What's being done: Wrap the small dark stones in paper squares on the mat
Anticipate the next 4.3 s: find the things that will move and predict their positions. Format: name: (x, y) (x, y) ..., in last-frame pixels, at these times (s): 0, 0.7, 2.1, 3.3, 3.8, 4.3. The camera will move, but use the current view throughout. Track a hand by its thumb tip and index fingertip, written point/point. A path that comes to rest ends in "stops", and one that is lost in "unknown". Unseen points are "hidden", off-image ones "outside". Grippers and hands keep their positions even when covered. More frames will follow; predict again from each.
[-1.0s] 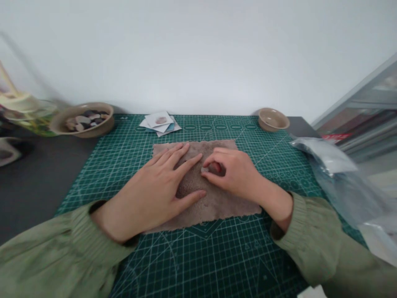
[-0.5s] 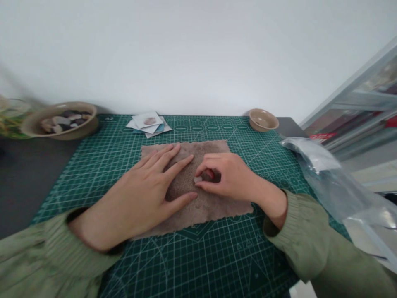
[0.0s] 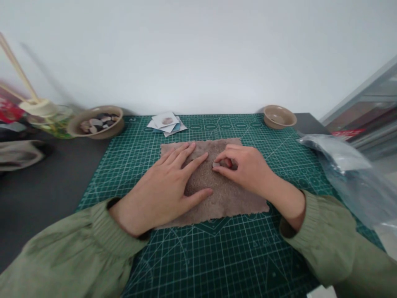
left hand: (210, 193)/(208, 155) (209, 170)/(213, 161) (209, 171)/(215, 162) (207, 171)/(212, 162) stops
right hand: (214, 172)/(216, 169) (217, 174)/(215, 159) (218, 174)/(218, 159) (219, 177)/(218, 156) (218, 175)/(218, 158) (218, 175)/(216, 155)

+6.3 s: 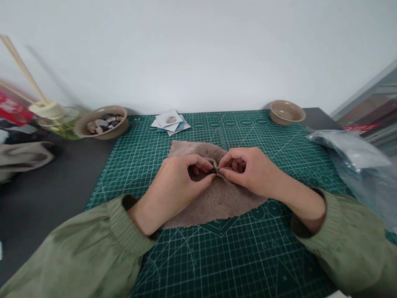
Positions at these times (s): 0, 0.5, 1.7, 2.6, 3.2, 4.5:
right hand: (221, 172)/(220, 172) (221, 173)/(220, 171) (223, 173)/(221, 172) (222, 174)/(221, 173) (222, 173)/(221, 172) (238, 150)/(235, 147)

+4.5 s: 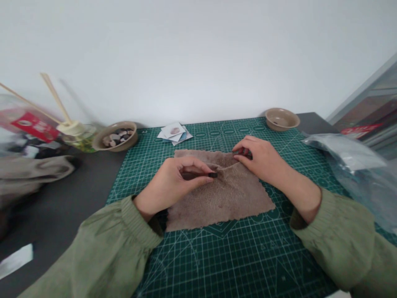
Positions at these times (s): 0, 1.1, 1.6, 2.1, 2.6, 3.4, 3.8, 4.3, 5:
small dark stone: (213, 175) (215, 177) (209, 174) (200, 167) hidden outside (133, 268) (165, 163) (173, 153)
brown cloth: (218, 189) (220, 186) (225, 180) (228, 173) (176, 138) (23, 170) stops
left hand: (215, 180)/(213, 175) (215, 181)/(215, 178) (207, 178)/(210, 175) (195, 172)/(200, 171) unknown
right hand: (237, 157)/(234, 154) (232, 163)/(228, 161) (234, 166)/(229, 161) (241, 174)/(244, 167) (55, 104)/(67, 91) (140, 128)/(142, 130) (182, 142)/(186, 130) (194, 132)/(193, 129) (188, 131)/(191, 134)

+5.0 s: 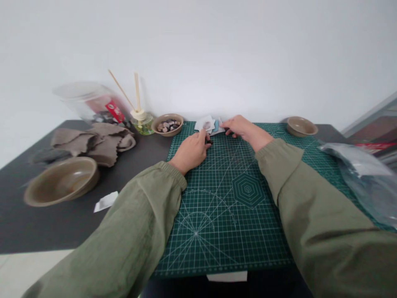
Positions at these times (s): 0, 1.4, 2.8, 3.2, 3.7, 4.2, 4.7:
small dark stone: (209, 142) (251, 161) (246, 149) (254, 159) (256, 167) (246, 165) (247, 165)
gray sandpaper square: (220, 127) (261, 154) (258, 151) (260, 157) (258, 151) (254, 168) (255, 170)
left hand: (209, 145)/(210, 142) (252, 165)/(248, 160) (249, 153)/(244, 151) (256, 164)/(251, 159) (254, 169)/(258, 166) (245, 168)/(245, 164) (246, 168)/(245, 164)
right hand: (220, 127)/(222, 129) (270, 153)/(269, 149) (268, 152)/(266, 152) (259, 161)/(256, 153) (262, 154)/(262, 151) (258, 157)/(258, 154) (253, 164)/(254, 154)

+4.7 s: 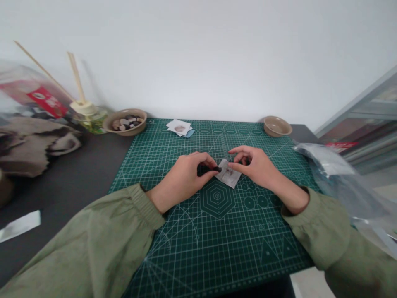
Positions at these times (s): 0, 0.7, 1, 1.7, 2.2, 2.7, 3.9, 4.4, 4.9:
small dark stone: (218, 169) (215, 161) (214, 161) (216, 163) (221, 164) (218, 163) (220, 165) (218, 166) (209, 160)
gray sandpaper square: (228, 174) (228, 171) (230, 171) (228, 165) (228, 157) (224, 159) (222, 154) (217, 158) (226, 150)
left hand: (217, 172)/(217, 168) (217, 165)/(213, 160) (217, 165)/(213, 161) (220, 168)/(214, 165) (223, 169)/(219, 163) (221, 169)/(218, 163) (221, 170)/(219, 165) (220, 170)/(219, 166) (212, 164)/(214, 149)
right hand: (226, 167)/(228, 156) (224, 169)/(230, 159) (226, 165)/(234, 160) (228, 163)/(221, 163) (230, 155)/(228, 153) (228, 158)/(226, 149) (229, 156)/(222, 151) (223, 164)/(218, 157) (235, 149)/(233, 143)

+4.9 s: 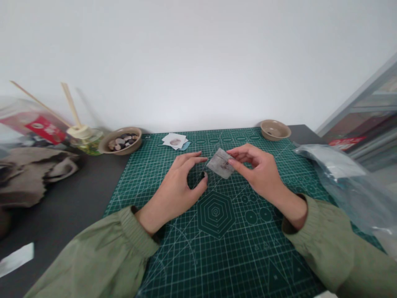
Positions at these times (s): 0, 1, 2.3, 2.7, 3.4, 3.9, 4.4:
small dark stone: (205, 175) hidden hidden hidden (203, 173) (214, 176) (212, 178)
gray sandpaper square: (221, 163) (217, 172) (220, 181) (215, 179) (227, 167) (227, 165) (224, 174)
left hand: (209, 178)/(210, 162) (217, 177)/(206, 170) (215, 177)/(214, 176) (211, 178)/(217, 180) (205, 177)/(205, 169) (216, 180)/(214, 176) (214, 182)/(211, 178)
right hand: (229, 162)/(227, 155) (219, 178)/(216, 171) (219, 177)/(223, 178) (220, 177)/(213, 183) (225, 171)/(226, 172) (223, 169)/(229, 173) (216, 173)/(223, 181)

